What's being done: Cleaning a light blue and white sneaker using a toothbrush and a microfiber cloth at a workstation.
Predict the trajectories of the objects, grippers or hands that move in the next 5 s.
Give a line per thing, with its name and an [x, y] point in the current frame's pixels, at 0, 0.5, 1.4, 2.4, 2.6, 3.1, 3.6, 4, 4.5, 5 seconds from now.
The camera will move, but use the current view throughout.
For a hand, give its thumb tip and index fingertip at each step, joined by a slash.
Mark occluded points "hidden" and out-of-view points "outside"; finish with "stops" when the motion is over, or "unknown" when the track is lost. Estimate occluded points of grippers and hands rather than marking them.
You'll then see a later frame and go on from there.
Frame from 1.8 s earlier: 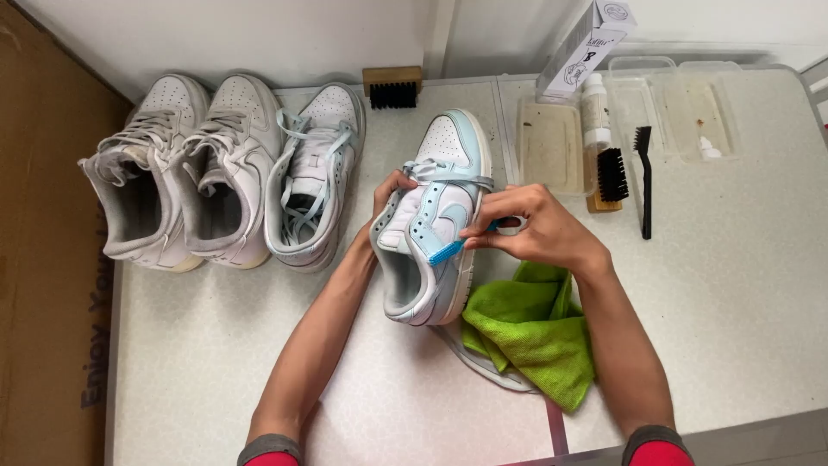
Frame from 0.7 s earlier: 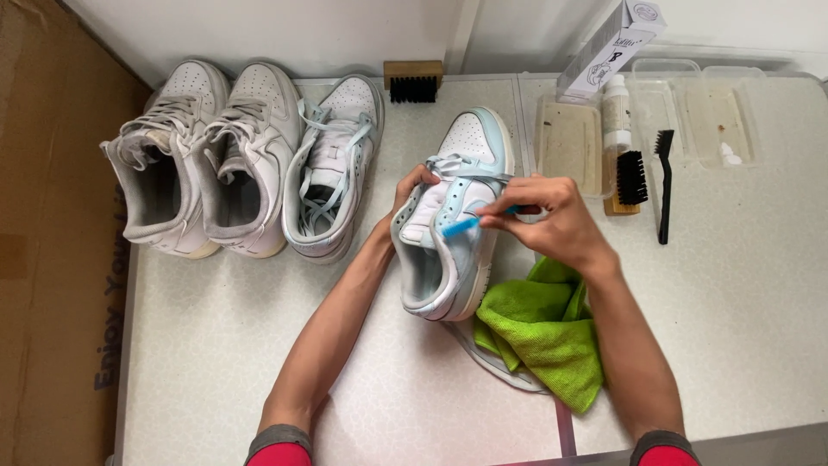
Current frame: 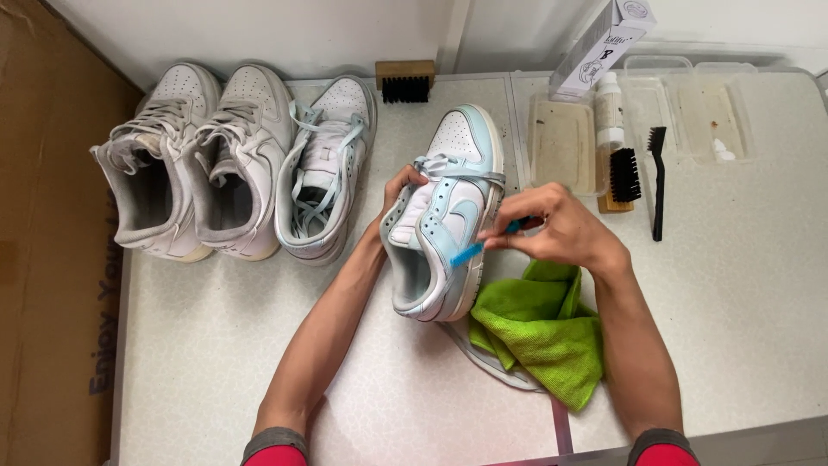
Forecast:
blue toothbrush: [505, 232] [498, 230] [618, 160] [590, 158] [529, 194] [545, 191] [549, 177] [537, 192] [528, 308] [454, 327]
left hand: [438, 200]/[430, 181] [427, 196]/[417, 178] [424, 183]/[420, 175] [436, 197]/[428, 178] [439, 198]/[433, 180] [445, 181]/[458, 179] [431, 197]/[426, 175] [422, 186]/[411, 168] [419, 189]/[410, 167] [417, 156]/[435, 165]
right hand: [474, 250]/[486, 248] [471, 255]/[483, 253] [586, 149]/[592, 148] [558, 158]/[562, 158] [490, 195]/[493, 196] [500, 190]/[510, 198] [499, 181]/[513, 157] [490, 194]/[491, 175] [475, 332]/[439, 283] [419, 346]/[393, 301]

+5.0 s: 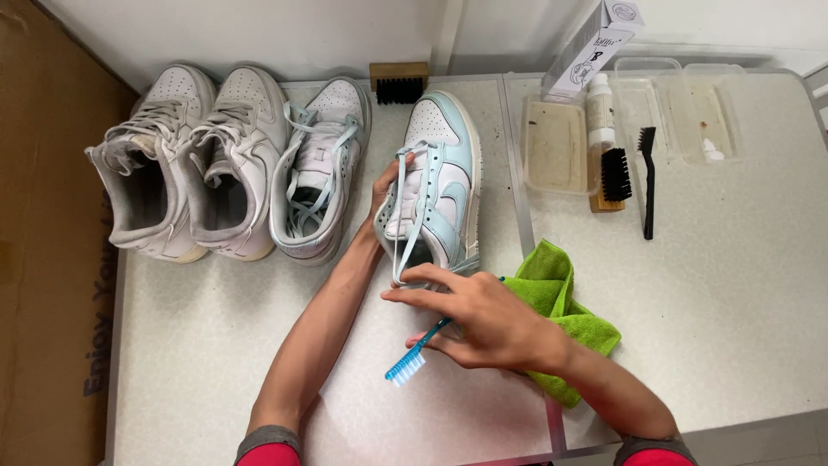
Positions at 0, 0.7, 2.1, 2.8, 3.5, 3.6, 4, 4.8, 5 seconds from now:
blue toothbrush: [444, 324] [492, 326] [480, 392] [560, 175] [634, 139] [610, 139] [518, 161] [614, 163] [601, 204]
left hand: [409, 154]/[427, 164] [397, 160]/[392, 172] [386, 165]/[395, 161] [400, 171]/[390, 179] [421, 186]/[410, 181] [423, 186]/[412, 179] [430, 191]/[419, 179] [414, 177]/[441, 165] [412, 177]/[429, 170]
right hand: [409, 343]/[382, 298] [437, 316]/[435, 274] [435, 392]/[468, 372] [545, 186]/[537, 175] [600, 122]/[605, 127] [569, 130]/[579, 133] [484, 170]/[489, 168] [597, 160]/[595, 141] [587, 205]/[598, 185]

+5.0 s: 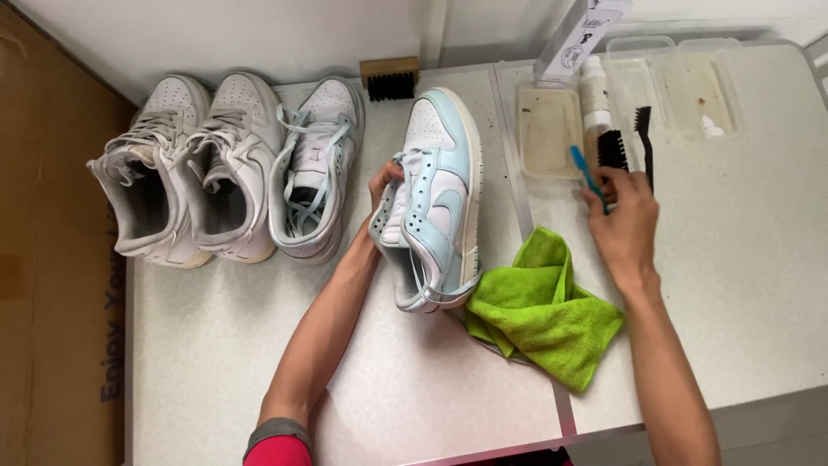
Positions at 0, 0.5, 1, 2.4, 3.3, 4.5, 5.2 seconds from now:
blue toothbrush: [596, 189] [575, 212] stops
green microfiber cloth: [543, 311] [531, 316] [571, 221] [428, 226] [500, 216] [486, 281] [484, 236]
left hand: [405, 174]/[423, 166] [403, 173]/[425, 159] [406, 175]/[430, 164] [432, 179]/[419, 176] [423, 181]/[415, 170] [426, 188]/[407, 168] [423, 189]/[406, 170]
right hand: [583, 191]/[593, 171] [520, 348]/[555, 239] [566, 214]/[608, 180] [452, 299]/[410, 264] [483, 184]/[512, 134] [459, 260]/[456, 239] [453, 204]/[459, 193]

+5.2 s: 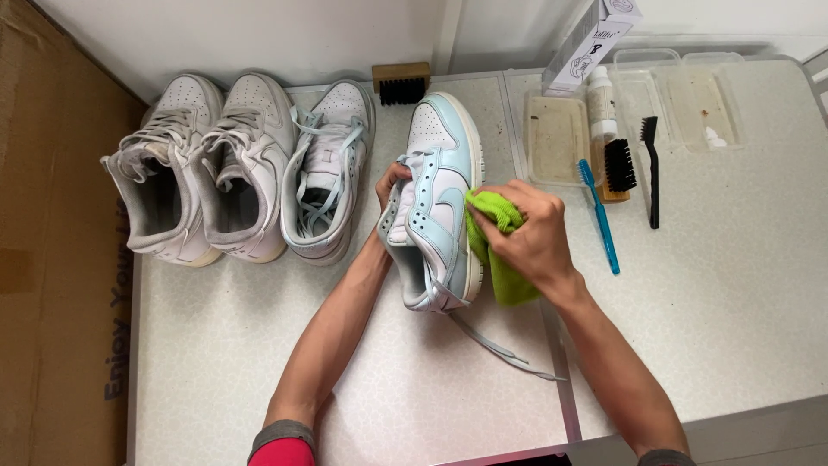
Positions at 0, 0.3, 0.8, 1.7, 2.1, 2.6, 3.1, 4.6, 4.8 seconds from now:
green microfiber cloth: [499, 241] [502, 279] [497, 235] [495, 188] [505, 207] [498, 208] [530, 227] [509, 237] [505, 248]
left hand: [432, 193]/[414, 175] [437, 192]/[419, 175] [435, 191]/[417, 173] [420, 217]/[404, 201] [415, 232]/[401, 217] [412, 235]/[400, 223] [404, 236]/[393, 227] [434, 177]/[427, 183] [439, 176]/[436, 180]
right hand: [469, 209]/[475, 198] [466, 259]/[462, 243] [471, 206]/[476, 196] [457, 179]/[465, 154] [475, 187]/[465, 171] [485, 214]/[464, 189] [491, 197]/[487, 177] [474, 210]/[473, 193] [465, 222]/[469, 205]

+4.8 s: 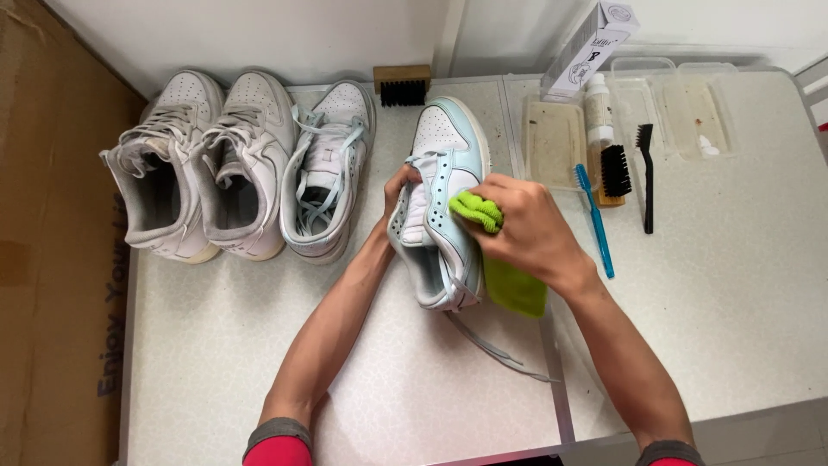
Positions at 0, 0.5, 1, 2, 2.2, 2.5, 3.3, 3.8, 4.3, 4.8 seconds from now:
light blue and white sneaker: [440, 203] [440, 204] [438, 207] [444, 222] [442, 224] [437, 224] [432, 234] [434, 233] [440, 237] [443, 235]
blue toothbrush: [596, 219] [596, 219] [596, 219] [603, 175] [596, 176] [602, 171] [537, 178] [511, 179] [495, 177] [510, 178]
green microfiber cloth: [499, 249] [539, 270] [498, 279] [514, 270] stops
left hand: [435, 177]/[433, 181] [436, 178]/[454, 178] [435, 197]/[432, 178] [445, 186]/[456, 160] [448, 196]/[450, 170] [436, 201]/[430, 182] [429, 178]/[441, 161] [432, 178]/[440, 157] [436, 178]/[446, 142] [437, 177]/[451, 155]
right hand: [461, 222]/[465, 206] [507, 236]/[518, 212] [495, 263]/[497, 210] [591, 180]/[599, 175] [576, 174]/[581, 169] [581, 170]/[585, 168] [493, 188]/[495, 191] [483, 189]/[490, 195] [486, 192]/[502, 199] [501, 196]/[514, 200]

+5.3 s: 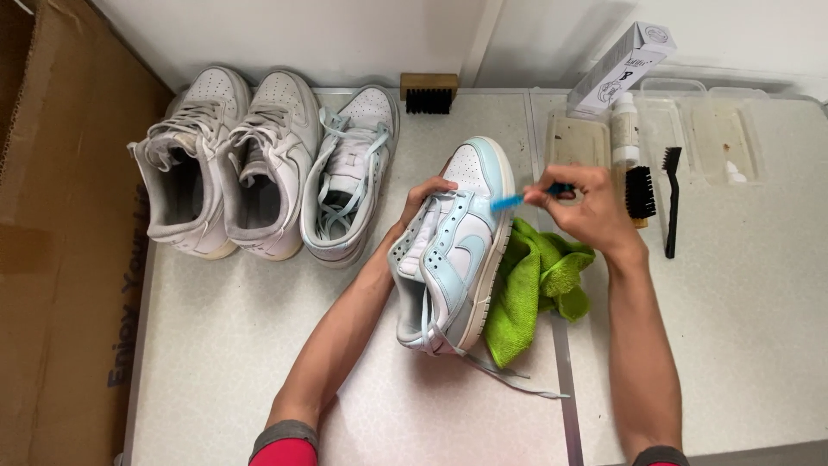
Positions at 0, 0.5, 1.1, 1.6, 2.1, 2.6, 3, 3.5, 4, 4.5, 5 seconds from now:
left hand: [454, 187]/[467, 192] [447, 187]/[457, 191] [446, 192]/[460, 185] [436, 192]/[450, 184] [445, 205]/[450, 190] [446, 214]/[450, 189] [449, 201]/[450, 188] [443, 187]/[446, 196] [446, 200]/[452, 199] [443, 192]/[445, 201] [443, 190]/[451, 198]

